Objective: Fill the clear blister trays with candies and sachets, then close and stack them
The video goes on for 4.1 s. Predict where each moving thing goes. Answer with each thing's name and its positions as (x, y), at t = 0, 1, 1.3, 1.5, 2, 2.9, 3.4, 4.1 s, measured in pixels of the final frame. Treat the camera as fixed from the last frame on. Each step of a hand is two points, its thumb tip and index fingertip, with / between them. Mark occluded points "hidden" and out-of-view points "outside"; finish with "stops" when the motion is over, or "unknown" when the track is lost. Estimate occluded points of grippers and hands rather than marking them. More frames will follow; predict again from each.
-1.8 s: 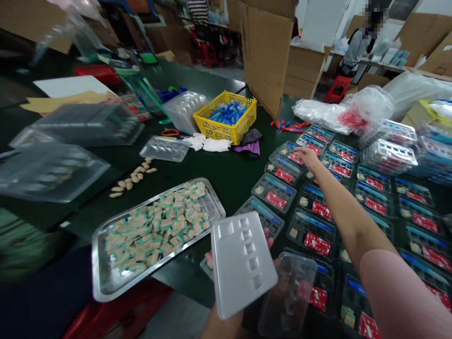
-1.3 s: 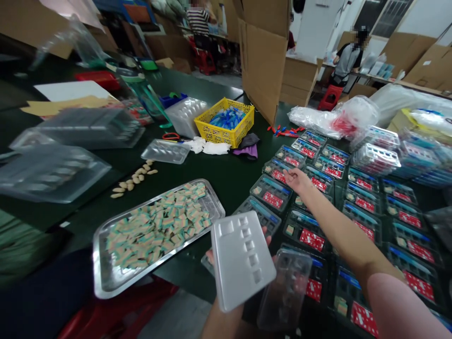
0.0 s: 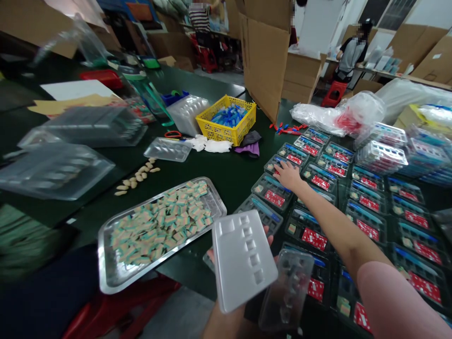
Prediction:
thick stack of clear blister lids: (244, 259) (244, 254) (251, 262) (255, 268) (257, 254) (234, 180) (240, 164) (240, 165)
thin bunch of clear blister lids: (287, 289) (309, 281) (278, 274) (273, 267) (287, 270) (257, 194) (259, 172) (270, 206)
right hand: (274, 175)/(274, 167) (309, 267)/(297, 259) (273, 254)/(254, 245) (251, 246)/(241, 231) (261, 297)/(266, 220) (230, 186)/(239, 161) (246, 155)/(254, 140) (258, 193)/(257, 167)

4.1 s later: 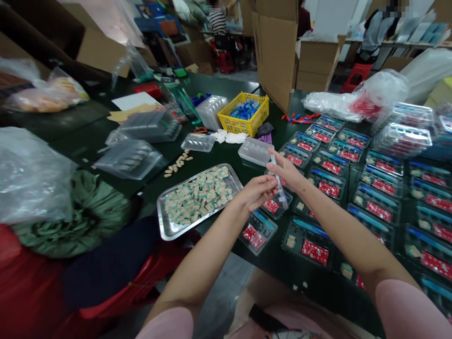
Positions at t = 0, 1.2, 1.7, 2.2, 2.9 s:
thin bunch of clear blister lids: (278, 182) (274, 178) (279, 177) (273, 164) (267, 140)
clear blister lid: hidden hidden hidden (294, 153) (301, 135)
left hand: (279, 182)/(276, 184) (275, 177)/(269, 182) (282, 174)/(276, 176) (265, 162)/(263, 166) (261, 138)/(258, 140)
right hand: (265, 165)/(266, 149) (274, 170)/(278, 161) unknown

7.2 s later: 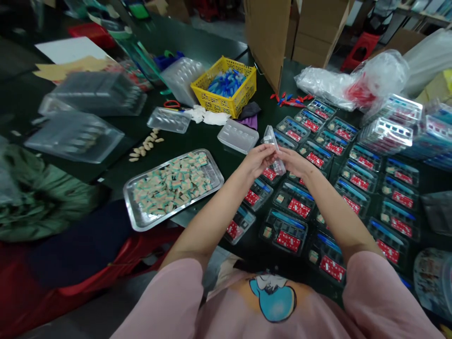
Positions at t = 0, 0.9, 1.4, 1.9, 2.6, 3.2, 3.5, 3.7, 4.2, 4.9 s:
thin bunch of clear blister lids: (274, 151) (269, 141) (260, 139) (265, 134) (274, 131) (275, 128) (278, 128) (280, 125) (285, 129) (286, 131)
clear blister lid: hidden (302, 126) (289, 125) (317, 106) (307, 115) stops
left hand: (279, 146)/(274, 149) (262, 137)/(259, 142) (255, 134)/(252, 138) (258, 131)/(255, 133) (267, 127)/(264, 130) (270, 125)/(266, 129) (278, 124)/(275, 128) (285, 123)/(281, 128) (288, 124)/(284, 129) (289, 125)/(285, 128)
right hand: (275, 152)/(268, 150) (299, 128)/(296, 124) (287, 138)/(293, 124) (314, 121)/(321, 110) (302, 126)/(305, 117) (286, 137)/(284, 129) (281, 128)/(277, 118) (281, 134)/(275, 123) (285, 133)/(277, 130) (288, 134)/(277, 130)

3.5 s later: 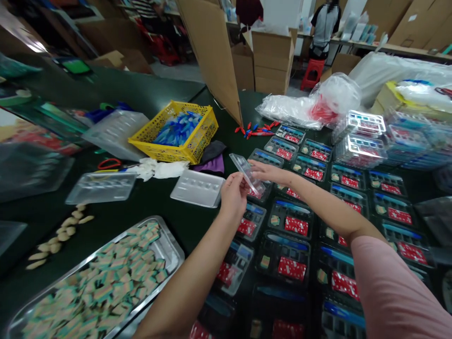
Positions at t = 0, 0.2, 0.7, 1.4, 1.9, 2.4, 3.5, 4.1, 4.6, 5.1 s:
thin bunch of clear blister lids: (246, 175) (247, 172) (254, 176) (255, 178) (256, 179) (256, 180) (249, 173) (254, 167) (259, 167) (264, 172)
left hand: (244, 174)/(242, 178) (251, 172)/(248, 177) (256, 171)/(253, 176) (258, 171)/(255, 175) (257, 172)/(255, 175) (258, 173)/(254, 177) (241, 169)/(239, 174) (246, 166)/(244, 171) (251, 164)/(249, 169) (262, 166)/(259, 171)
right hand: (250, 174)/(245, 160) (251, 184)/(243, 168) (255, 182)/(246, 177) (259, 183)/(246, 178) stops

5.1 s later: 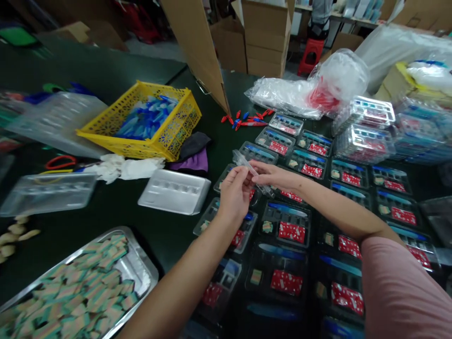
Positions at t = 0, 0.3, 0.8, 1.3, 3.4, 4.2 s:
thick stack of clear blister lids: (174, 192) (174, 192) (174, 192) (174, 192) (186, 320) (206, 308)
thin bunch of clear blister lids: (252, 173) (306, 132) (310, 141) hidden (319, 153) (319, 153)
left hand: (249, 167)/(246, 173) (243, 172)/(239, 175) (242, 173)/(238, 176) (202, 192)/(202, 193) outside/(182, 279) outside/(212, 279)
right hand: (251, 179)/(242, 162) (302, 150)/(301, 125) (309, 155)/(306, 140) unknown

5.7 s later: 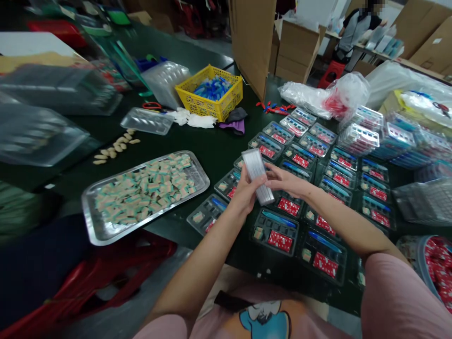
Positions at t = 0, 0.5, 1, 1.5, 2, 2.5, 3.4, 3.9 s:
thick stack of clear blister lids: (258, 176) (262, 179) (260, 179) (255, 175) (255, 175) (252, 183) (258, 234) (261, 230)
left hand: (267, 177)/(254, 159) (271, 180)/(259, 161) (267, 178)/(261, 165) (258, 174)/(257, 166) (259, 174)/(258, 166) (255, 183)/(255, 171) (270, 242)/(253, 204) (272, 240)/(256, 202)

